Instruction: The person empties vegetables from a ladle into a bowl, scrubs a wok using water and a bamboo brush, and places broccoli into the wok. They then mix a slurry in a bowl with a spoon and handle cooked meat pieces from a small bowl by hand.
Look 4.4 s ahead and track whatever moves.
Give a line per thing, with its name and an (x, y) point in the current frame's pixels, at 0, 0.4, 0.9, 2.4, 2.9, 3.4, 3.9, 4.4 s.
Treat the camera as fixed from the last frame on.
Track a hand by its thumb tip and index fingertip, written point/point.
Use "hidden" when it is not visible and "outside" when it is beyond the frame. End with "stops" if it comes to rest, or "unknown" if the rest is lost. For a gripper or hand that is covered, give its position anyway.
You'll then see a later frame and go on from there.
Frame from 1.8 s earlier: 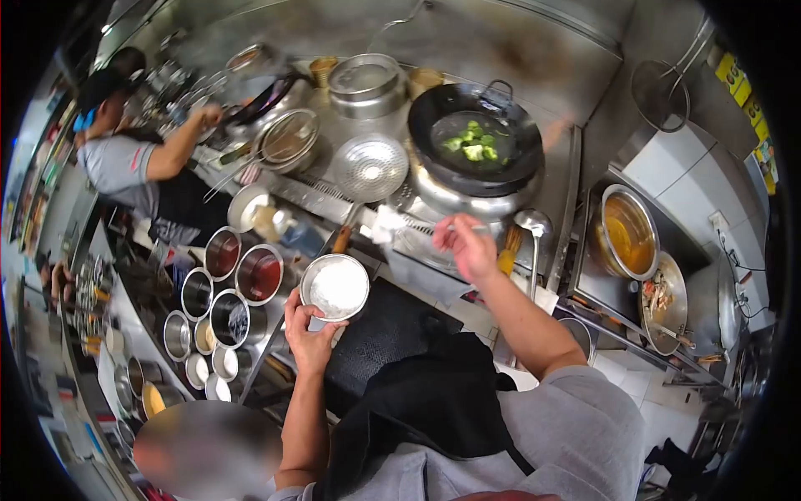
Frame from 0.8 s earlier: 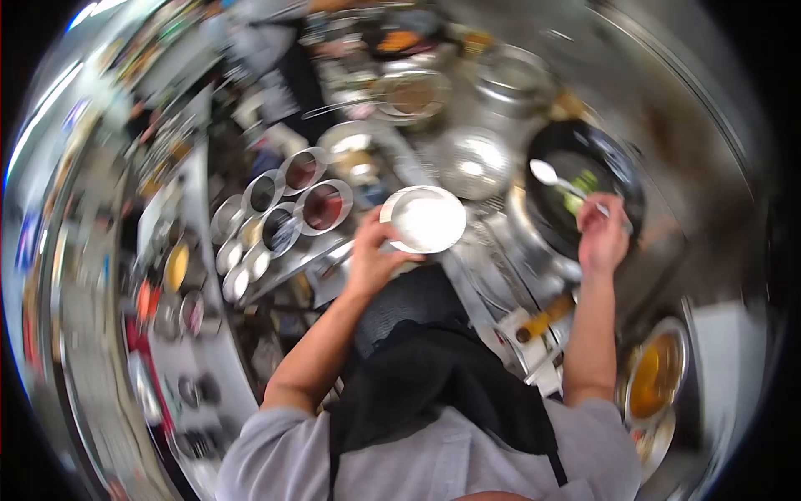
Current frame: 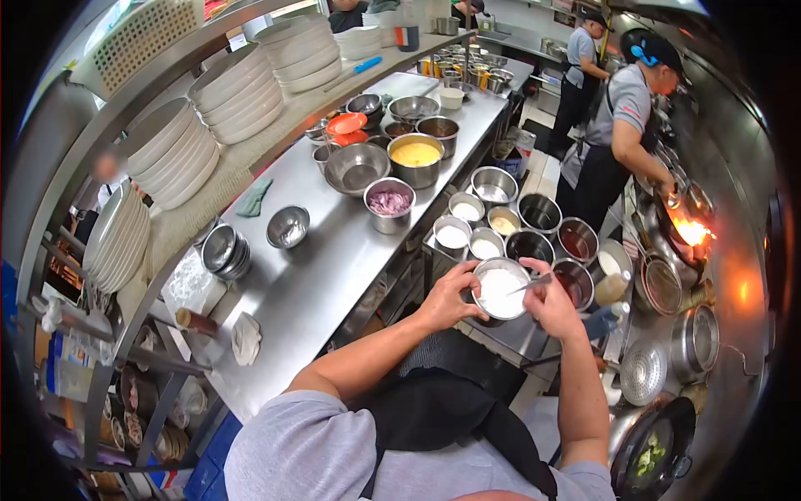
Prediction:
steel cup of white powder: (502, 288) (345, 127) (303, 71) hidden hidden hidden hidden hidden
small metal spoon: (528, 286) (415, 143) (317, 52) hidden hidden hidden hidden hidden
white towel: (541, 420) (541, 420) (541, 420) (542, 424) (539, 437) (555, 428) stops
left hand: (485, 317)/(476, 293) (350, 158)/(333, 144) (311, 84)/(296, 84) (558, 434)/(564, 439) (510, 375)/(515, 375) (439, 308)/(435, 308) (485, 308)/(488, 310) (453, 294)/(458, 296)
right hand: (528, 287)/(526, 272) (469, 318)/(487, 298) (484, 436)/(499, 433) (562, 435)/(557, 429) (496, 439)/(500, 442) (452, 490)/(458, 498) outside outside

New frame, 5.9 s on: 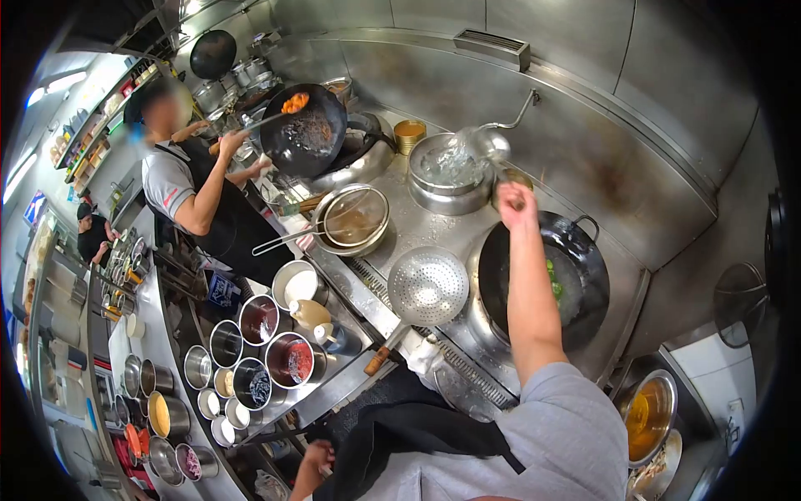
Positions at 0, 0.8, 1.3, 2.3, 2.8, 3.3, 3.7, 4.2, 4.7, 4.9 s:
white towel: (423, 363) (423, 363) (423, 363) (423, 363) (423, 363) (423, 363) (423, 363) (445, 411) (411, 451) (394, 480)
long steel ladle with wooden handle: (501, 163) (548, 440) (529, 434) stops
left hand: (327, 447)/(330, 443) (318, 445)/(321, 441) (322, 490)/(326, 485) outside (352, 488)/(354, 485) (338, 466)/(340, 468) (382, 406)/(382, 396) (439, 419)/(433, 407) (357, 468)/(357, 453) (364, 477)/(366, 464)
right hand: (515, 183)/(517, 190) (500, 483)/(528, 473) (488, 476)/(499, 457) outside outside outside outside outside outside (436, 500)/(435, 487)

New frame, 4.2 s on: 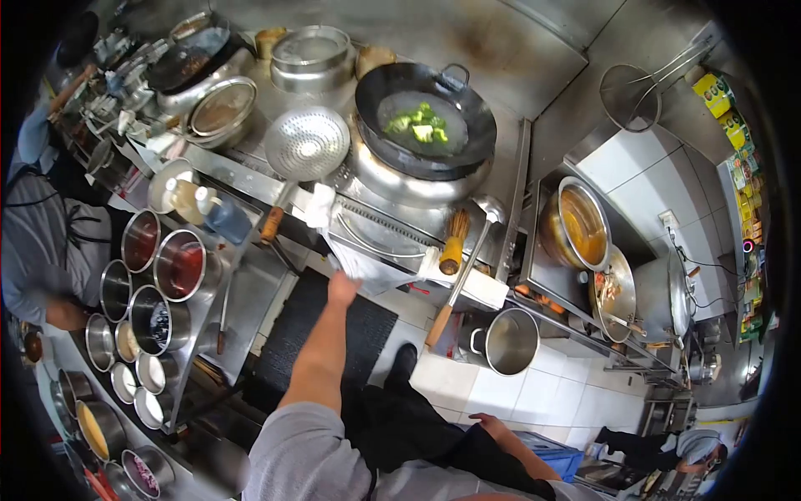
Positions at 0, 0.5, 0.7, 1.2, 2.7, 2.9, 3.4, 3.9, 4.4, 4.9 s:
white towel: (365, 266) (347, 302) (346, 311) (364, 327) (357, 293) (347, 287) (347, 300) (357, 260) stops
left hand: (363, 281)/(351, 272) (300, 378)/(291, 359) (310, 371)/(305, 352) (370, 370)/(376, 349) (325, 339)/(328, 330) (290, 363)/(288, 366) (299, 363)/(296, 362) (257, 404)/(257, 403) (263, 378)/(265, 374) (253, 413)/(256, 411)
right hand: (478, 428)/(470, 416) (439, 390)/(432, 377) (408, 372)/(398, 358) (352, 366)/(342, 337) (403, 377)/(405, 361) (450, 411)/(455, 407) (438, 394)/(437, 387) (414, 407)/(400, 402) unknown

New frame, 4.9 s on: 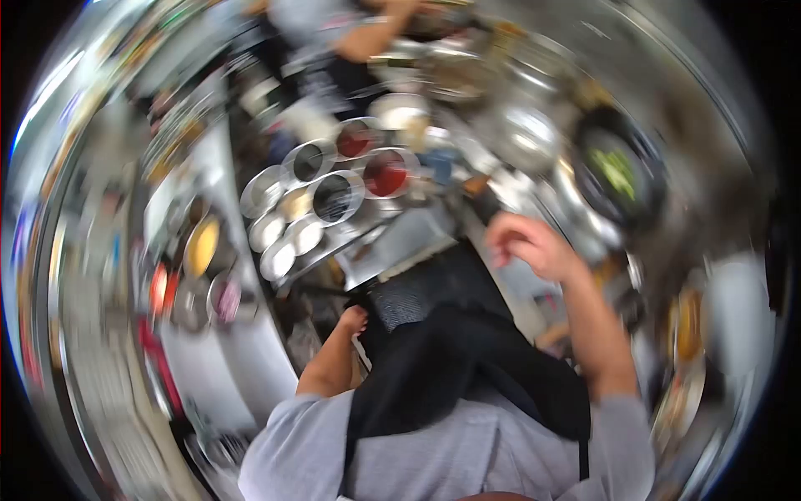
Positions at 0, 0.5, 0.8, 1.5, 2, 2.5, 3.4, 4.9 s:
small steel bowl of browned pieces: hidden (182, 247) (182, 247) (182, 247) (178, 248) (166, 234) (414, 232) (583, 229)
left hand: (366, 314)/(368, 314) (336, 368)/(336, 362) (223, 338)/(219, 327) (169, 256)/(167, 255) (173, 257)/(172, 260) (161, 250)/(164, 258) (430, 253)/(432, 245) (588, 137)/(590, 133)
right hand: (508, 246)/(494, 245) (466, 294)/(449, 284) (425, 246)/(410, 239) (417, 272)/(413, 264) (416, 278)/(415, 270) (255, 240)/(256, 235) (435, 247)/(446, 251) (596, 243)/(603, 249)

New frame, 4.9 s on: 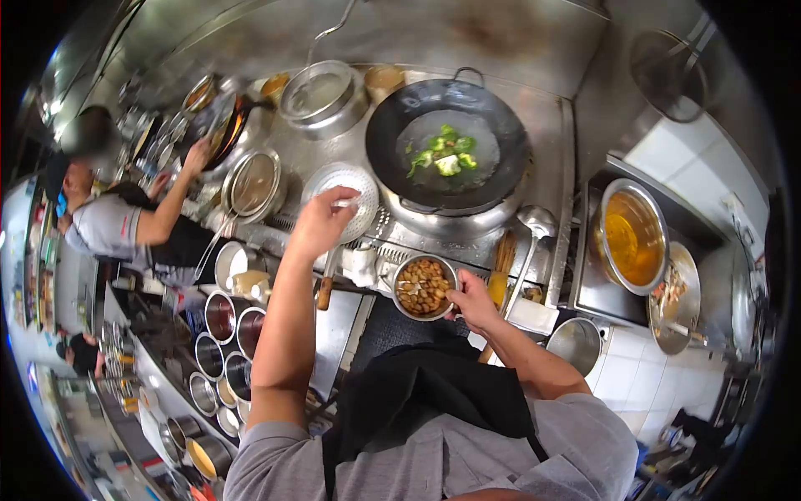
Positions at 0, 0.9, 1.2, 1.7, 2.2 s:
small steel bowl of browned pieces: (424, 287) (218, 455) (187, 481) (183, 466) (177, 471)
left hand: (351, 210)/(354, 197) (216, 471)/(222, 471) (192, 494)/(200, 497) (185, 475)/(188, 476) (175, 474)/(175, 474)
right hand: (447, 291)/(458, 291) (289, 379)/(291, 377) (304, 384)/(305, 382) (325, 369)/(328, 368) (336, 381)/(333, 379)

